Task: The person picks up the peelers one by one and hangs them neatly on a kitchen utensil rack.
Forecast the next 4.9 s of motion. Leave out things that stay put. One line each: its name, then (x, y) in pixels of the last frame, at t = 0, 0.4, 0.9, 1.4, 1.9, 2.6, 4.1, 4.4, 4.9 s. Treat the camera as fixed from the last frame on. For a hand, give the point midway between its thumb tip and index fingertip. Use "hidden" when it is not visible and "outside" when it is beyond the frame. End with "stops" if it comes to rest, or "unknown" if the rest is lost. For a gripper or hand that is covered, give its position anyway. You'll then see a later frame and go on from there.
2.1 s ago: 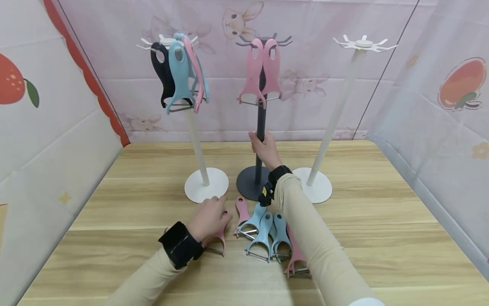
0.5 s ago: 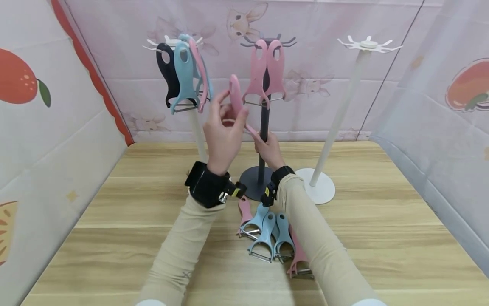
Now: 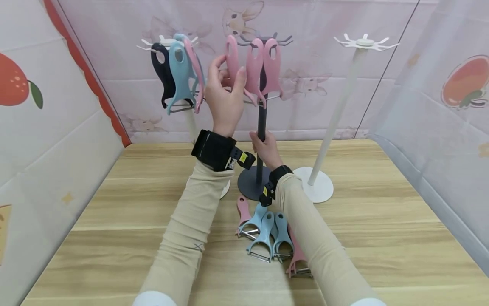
pink peeler: (233, 64) (239, 63) (241, 62) (242, 66) stops
pink peeler: (244, 215) (244, 215) (244, 215) (244, 215) (244, 215) (244, 214) (228, 82) (226, 69) (237, 60)
left hand: (232, 63) (239, 63) (240, 61) (237, 76) (235, 127) (242, 203) (223, 79) (221, 65) (231, 55)

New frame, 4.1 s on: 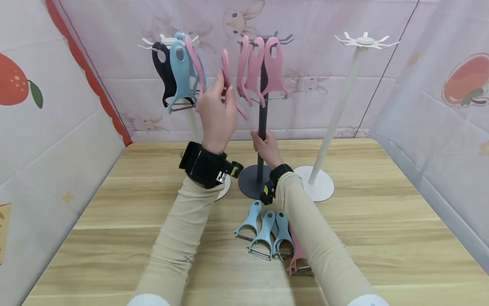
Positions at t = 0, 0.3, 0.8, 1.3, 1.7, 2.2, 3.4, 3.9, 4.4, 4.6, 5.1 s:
pink peeler: (228, 81) (226, 68) (238, 59) (243, 62) stops
light blue peeler: (251, 219) (251, 219) (251, 219) (251, 219) (251, 219) (251, 219) (254, 211) (244, 188) (227, 115) (228, 95) (223, 58)
left hand: (224, 78) (222, 64) (232, 54) (238, 57) (233, 75) (233, 125) (250, 216) (243, 187) (225, 114) (226, 94) (219, 56)

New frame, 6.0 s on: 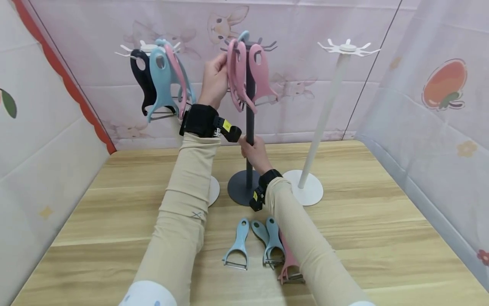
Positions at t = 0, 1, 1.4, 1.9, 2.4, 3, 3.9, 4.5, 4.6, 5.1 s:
light blue peeler: (239, 243) (239, 243) (239, 243) (239, 243) (239, 243) (239, 243) (241, 236) (293, 157) (305, 146) (339, 90)
left hand: (231, 56) (219, 131) (215, 153) (217, 159) (226, 164) (229, 178) (242, 224) (289, 150) (300, 140) (338, 88)
right hand: (237, 143) (237, 142) (236, 141) (249, 140) (287, 162) (307, 149) (298, 156) stops

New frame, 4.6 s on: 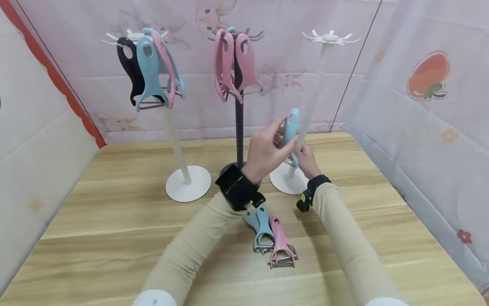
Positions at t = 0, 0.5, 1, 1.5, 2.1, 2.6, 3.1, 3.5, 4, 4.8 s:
light blue peeler: (290, 134) (323, 80) (341, 61) (337, 68) stops
light blue peeler: (264, 228) (264, 228) (264, 228) (264, 228) (264, 228) (264, 228) (259, 230) (261, 217) (290, 147) (317, 74)
left hand: (287, 130) (322, 78) (334, 62) (308, 99) (278, 160) (256, 208) (257, 221) (258, 213) (283, 155) (310, 86)

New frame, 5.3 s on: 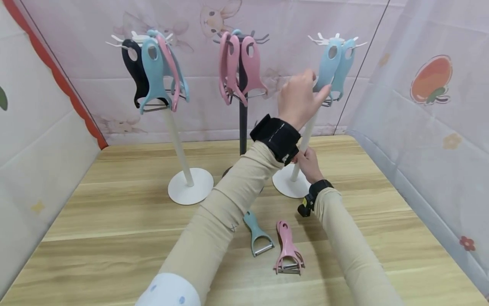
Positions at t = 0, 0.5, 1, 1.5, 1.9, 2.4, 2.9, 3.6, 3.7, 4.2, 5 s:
pale teal peeler: (257, 232) (257, 232) (257, 232) (257, 232) (258, 238) (257, 239) (253, 237) (275, 191) (278, 182) (296, 122) (305, 66)
left hand: (317, 85) (288, 129) (278, 173) (266, 211) (264, 217) (257, 224) (252, 222) (273, 189) (276, 180) (290, 130) (299, 75)

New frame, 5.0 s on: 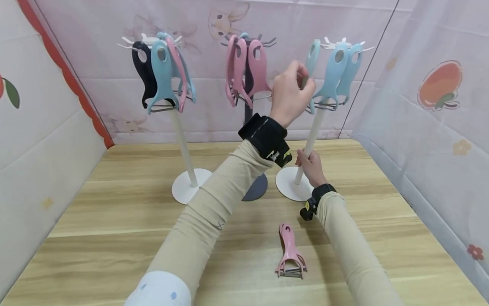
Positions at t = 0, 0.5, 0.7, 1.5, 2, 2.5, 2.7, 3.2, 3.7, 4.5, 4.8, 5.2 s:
pale teal peeler: (311, 70) (321, 70) (317, 72) stops
pink peeler: (290, 251) (290, 251) (290, 251) (290, 251) (288, 256) (286, 252) (288, 238) (291, 173) (301, 101) (306, 61) (313, 65) (310, 69)
left hand: (305, 78) (315, 82) (311, 99) (291, 221) (289, 242) (287, 238) (286, 229) (293, 166) (300, 96) (304, 58) (307, 66) (298, 99)

